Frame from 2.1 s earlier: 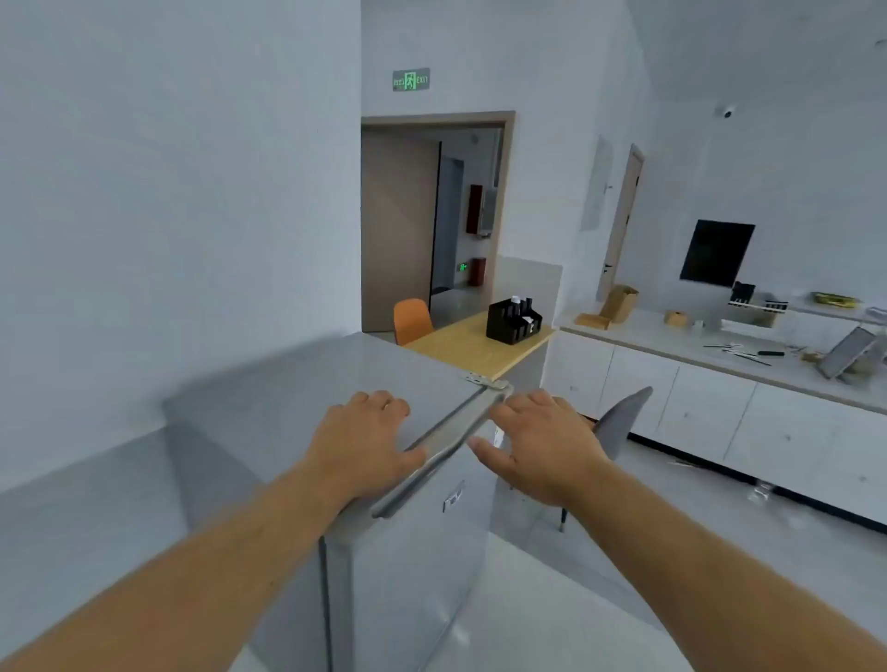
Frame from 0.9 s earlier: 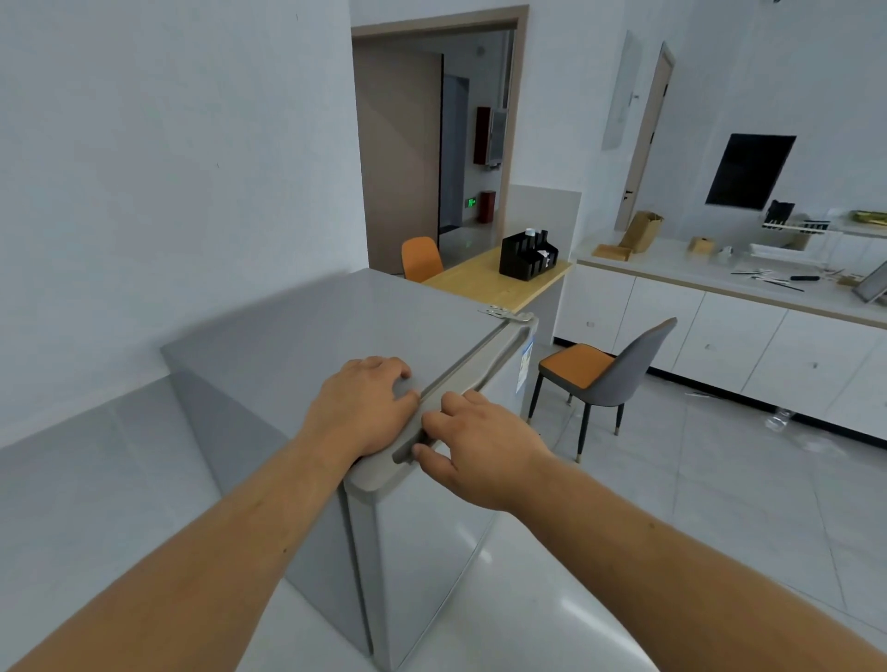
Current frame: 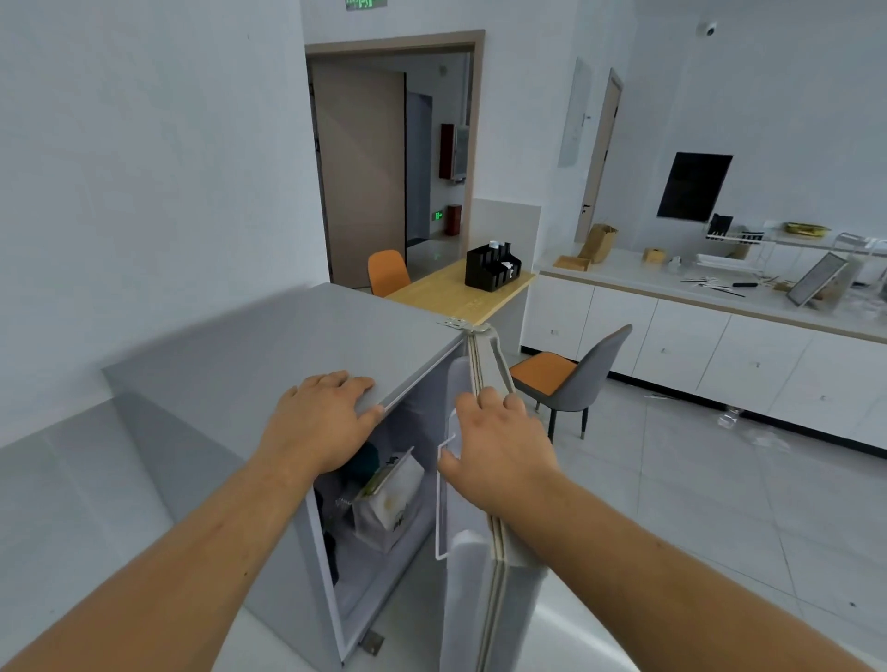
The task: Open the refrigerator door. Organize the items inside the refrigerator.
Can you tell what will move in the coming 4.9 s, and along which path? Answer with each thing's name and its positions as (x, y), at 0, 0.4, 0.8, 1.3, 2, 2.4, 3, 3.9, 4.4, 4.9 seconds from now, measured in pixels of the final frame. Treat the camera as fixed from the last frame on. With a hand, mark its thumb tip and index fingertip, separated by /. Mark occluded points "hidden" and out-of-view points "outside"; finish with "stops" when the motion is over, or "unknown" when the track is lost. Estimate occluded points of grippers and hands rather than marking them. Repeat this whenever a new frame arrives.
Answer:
gray mini refrigerator door: (478, 527) (518, 515) (545, 500) (560, 484) (563, 484) (564, 427) stops
white food bag with yellow label: (389, 496) (389, 496) (389, 496) (389, 496) (389, 496) (389, 496) (389, 496) (384, 497) (400, 482) (403, 458)
left hand: (378, 401)/(367, 375) (376, 402)/(368, 382) (376, 403)/(367, 382) (376, 403)/(366, 381) (377, 421)/(372, 394) (427, 462)/(420, 423) (422, 513)/(402, 500) (371, 517)/(367, 513) (395, 516)/(399, 511) (421, 497)/(421, 482)
right hand: (443, 442)/(462, 408) (539, 446)/(546, 423) (592, 439)/(617, 427) (628, 417)/(631, 390) (631, 426)/(634, 386) (579, 466)/(567, 433) (445, 493)/(452, 496) (379, 472)/(384, 486) (401, 463)/(414, 469) (409, 443)/(410, 438)

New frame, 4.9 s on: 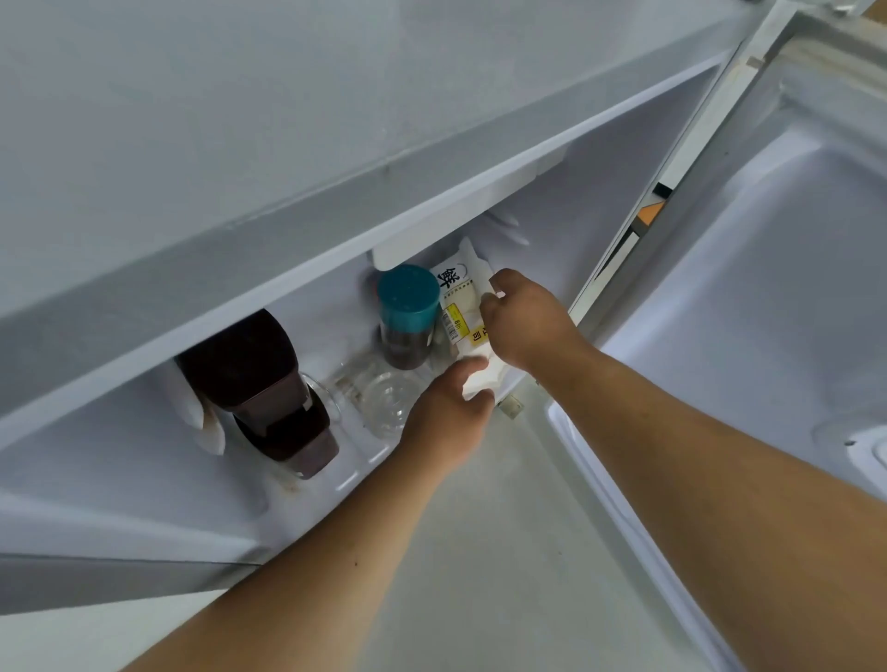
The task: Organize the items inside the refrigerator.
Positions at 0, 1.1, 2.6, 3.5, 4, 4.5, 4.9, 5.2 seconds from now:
dark brown lidded container: (247, 369) (247, 369) (247, 369) (247, 369) (241, 372) (262, 362) (349, 329) (341, 361)
clear plastic cup: (389, 400) (393, 406) (396, 400) (422, 381) (386, 427) (386, 427) hidden hidden
left hand: (485, 389)/(490, 360) (402, 429)/(378, 398) (401, 441)/(385, 405) (423, 383)/(418, 382) (275, 387)/(324, 384) (280, 375)/(325, 372) (379, 354)/(412, 355) (371, 379)/(400, 381)
right hand: (487, 292)/(489, 284) (420, 407)/(423, 376) (431, 400)/(444, 377) (412, 394)/(426, 335) (327, 319)/(338, 348) (302, 321)/(314, 345) (391, 311)/(404, 330) (374, 338)/(392, 352)

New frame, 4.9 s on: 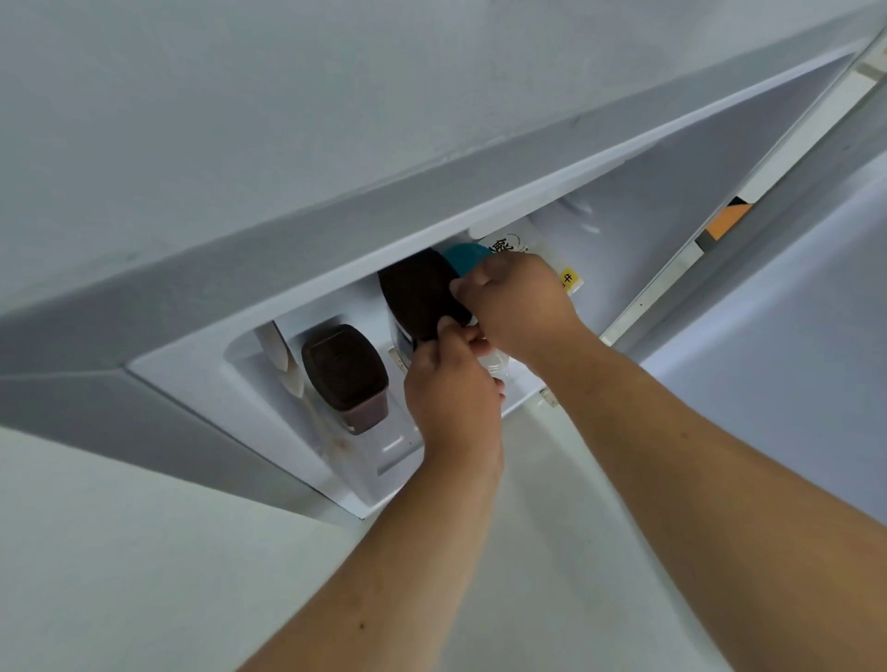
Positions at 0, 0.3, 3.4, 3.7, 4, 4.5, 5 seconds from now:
dark brown lidded container: (423, 295) (405, 327) (422, 337) stops
clear plastic cup: hidden hidden hidden (485, 368) (500, 366) (571, 414) (575, 427)
clear plastic cup: hidden hidden hidden hidden (465, 392) (506, 386) (505, 387)
left hand: (447, 323)/(479, 326) (432, 348)/(459, 353) (416, 406)/(371, 390) (410, 422)/(390, 416) (482, 420)/(467, 396) (509, 411)/(498, 338) (492, 412)/(494, 363)
right hand: (461, 283)/(470, 303) (436, 310)/(452, 325) (425, 363)/(416, 320) (475, 386)/(500, 322) (491, 380)/(509, 326) (554, 428)/(580, 373) (563, 445)/(588, 392)

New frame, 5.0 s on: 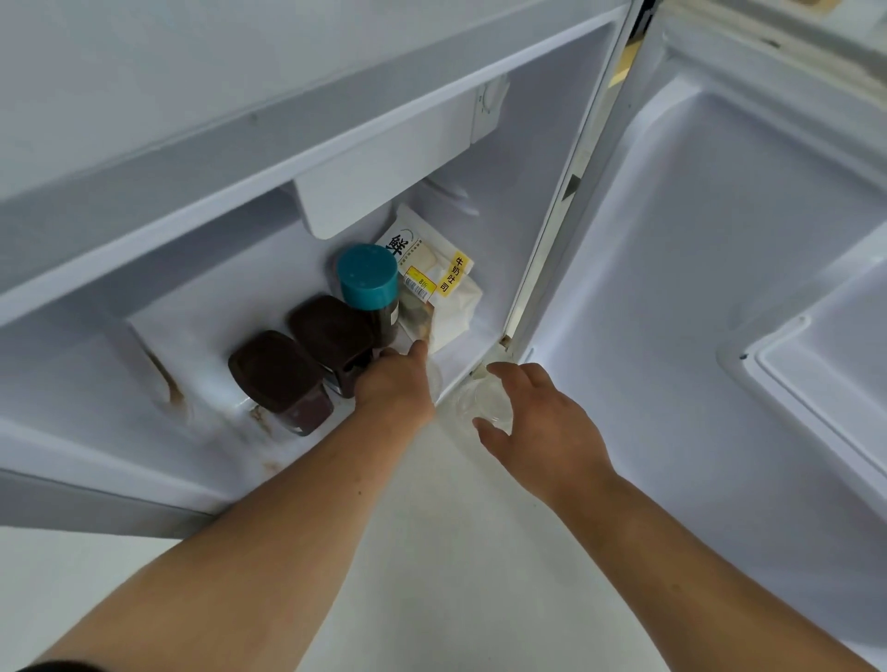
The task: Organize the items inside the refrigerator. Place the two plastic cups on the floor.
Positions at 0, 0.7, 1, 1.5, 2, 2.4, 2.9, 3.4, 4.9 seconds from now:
clear plastic cup: (484, 400) (560, 497) (666, 610) outside outside outside outside (160, 651) (188, 599)
clear plastic cup: (428, 377) (481, 474) (534, 549) outside outside outside (145, 668) (135, 616) (168, 543)
left hand: (420, 404)/(413, 356) (486, 522)/(472, 422) (545, 620)/(521, 475) outside/(667, 598) outside outside/(337, 608) outside/(147, 592) (141, 664)/(134, 560) (170, 585)/(164, 504)
right hand: (478, 419)/(493, 366) (543, 513)/(557, 437) (626, 610)/(637, 505) outside outside outside/(508, 667) outside/(248, 621) outside/(183, 589) (196, 620)/(215, 545)

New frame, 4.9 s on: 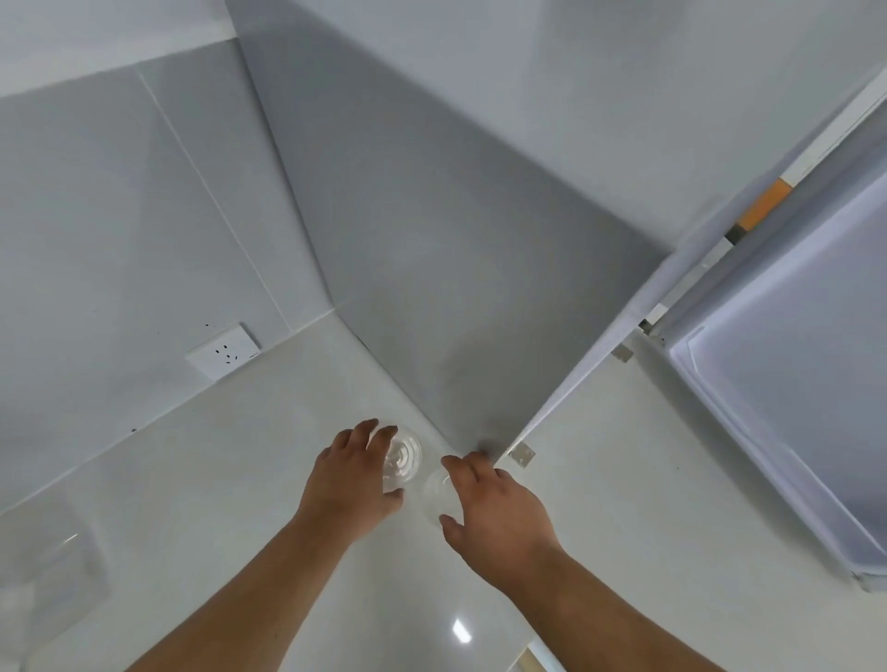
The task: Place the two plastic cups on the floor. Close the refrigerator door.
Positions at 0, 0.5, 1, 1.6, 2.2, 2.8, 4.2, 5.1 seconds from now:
gray mini refrigerator door: (804, 360) (804, 360) (804, 360) (804, 360) (804, 360) outside (793, 343) (709, 354)
clear plastic cup: (442, 495) (479, 520) hidden hidden hidden hidden hidden hidden
left hand: (402, 489)/(389, 427) (488, 516)/(471, 493) (744, 517)/(678, 436) outside outside outside/(880, 57) outside/(860, 50) outside/(860, 30)
right hand: (444, 513)/(449, 459) (541, 527)/(542, 484) (786, 524)/(760, 451) outside outside outside outside outside

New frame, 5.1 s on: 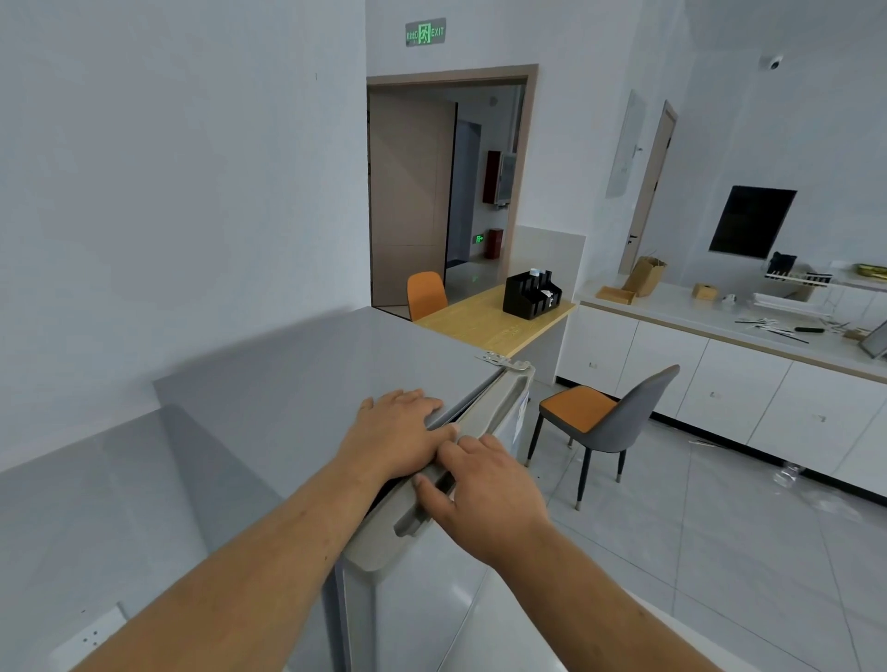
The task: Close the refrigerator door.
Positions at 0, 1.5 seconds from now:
left hand: (456, 424)/(438, 398) (437, 413)/(439, 401)

